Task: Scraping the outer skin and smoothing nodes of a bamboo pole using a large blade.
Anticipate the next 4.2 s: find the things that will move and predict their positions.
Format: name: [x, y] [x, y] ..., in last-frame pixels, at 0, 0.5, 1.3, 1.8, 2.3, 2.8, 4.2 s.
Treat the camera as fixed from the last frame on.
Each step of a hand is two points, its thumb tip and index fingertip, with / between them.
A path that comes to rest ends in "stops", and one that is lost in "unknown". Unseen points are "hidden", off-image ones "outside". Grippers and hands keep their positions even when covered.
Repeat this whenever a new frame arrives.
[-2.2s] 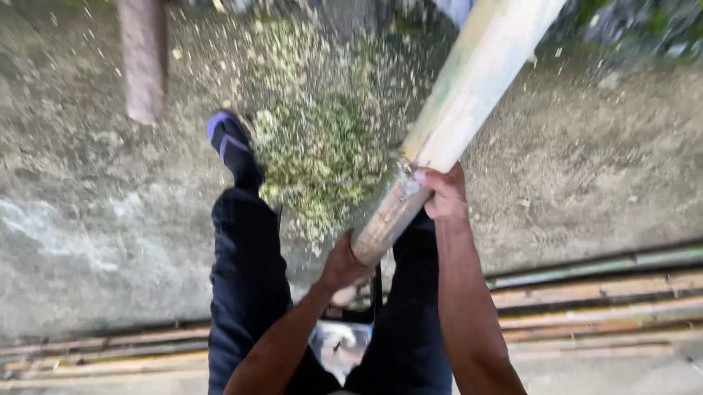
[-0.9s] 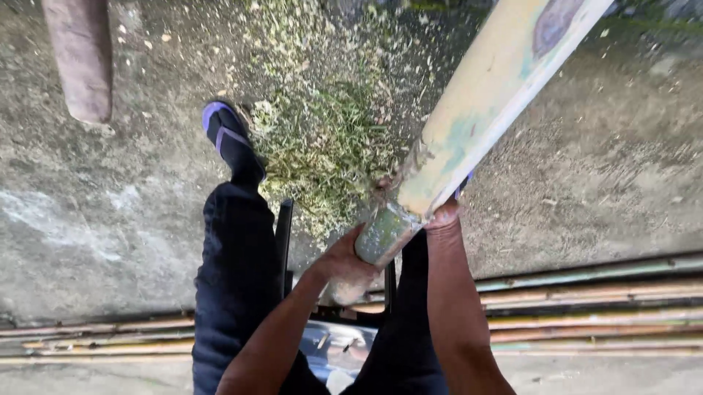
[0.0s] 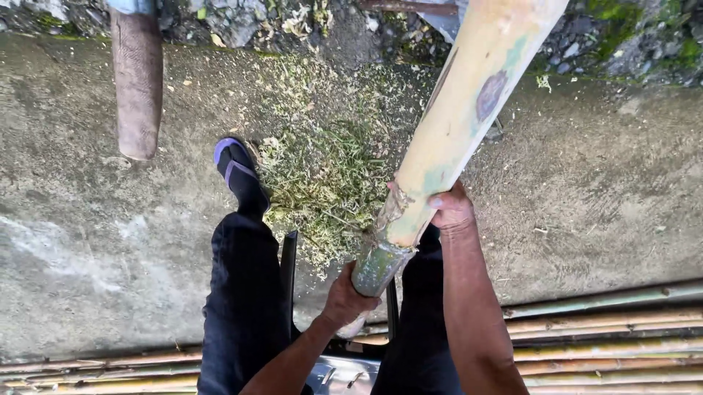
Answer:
thick partly scraped bamboo pole: [439, 154] [419, 174] [419, 197] [419, 195] [409, 236] [396, 247] [411, 207]
black plastic chair: [341, 347] [341, 347] [347, 347] [336, 352] [344, 366] [344, 366] [353, 326]
left hand: [379, 302]/[359, 260] [376, 300]/[350, 264] [304, 352]/[307, 344] [305, 354]/[302, 349] [372, 321]/[365, 268] [375, 315]/[382, 278] [348, 334]/[336, 319]
right hand: [435, 201]/[413, 156] [369, 250]/[421, 222] [382, 250]/[407, 214] [386, 250]/[409, 207] [390, 254]/[419, 215] [373, 261]/[405, 235] [384, 280]/[391, 254]

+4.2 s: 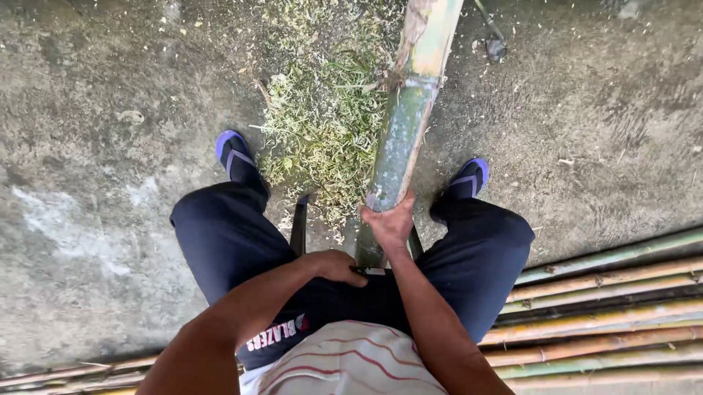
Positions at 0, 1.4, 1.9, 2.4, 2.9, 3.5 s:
thick partly scraped bamboo pole: [406, 121] [402, 172] [400, 154] [398, 139] [398, 137] [399, 121]
black plastic chair: [365, 271] [362, 274] [365, 262] [370, 267] [367, 270] [350, 262]
left hand: [360, 282]/[348, 275] [350, 277]/[337, 262] [349, 288]/[344, 266] [346, 278]/[349, 261] [347, 287]/[345, 270] [369, 239]/[351, 226]
right hand: [387, 196]/[394, 184] [372, 205]/[397, 174] [366, 202]/[399, 172] [369, 195]/[397, 165] [368, 197]/[395, 165] [367, 190]/[388, 159]

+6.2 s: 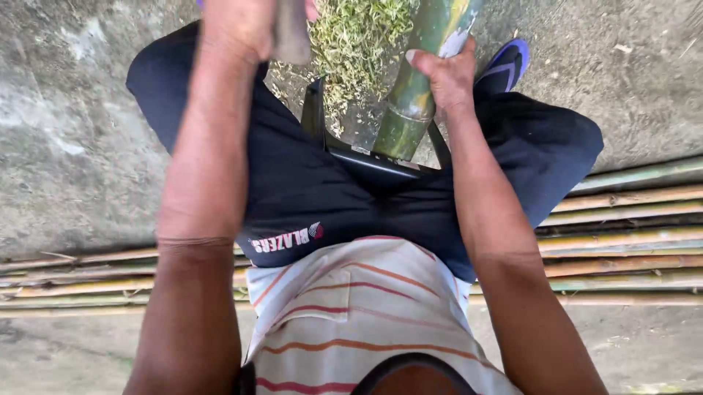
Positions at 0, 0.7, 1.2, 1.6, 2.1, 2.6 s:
thick partly scraped bamboo pole: [426, 66] outside outside outside outside outside
right hand: [412, 54]/[443, 28] [420, 75]/[448, 49] [418, 80]/[448, 58] [417, 82]/[452, 56] [418, 81]/[453, 56] [426, 78]/[461, 48]

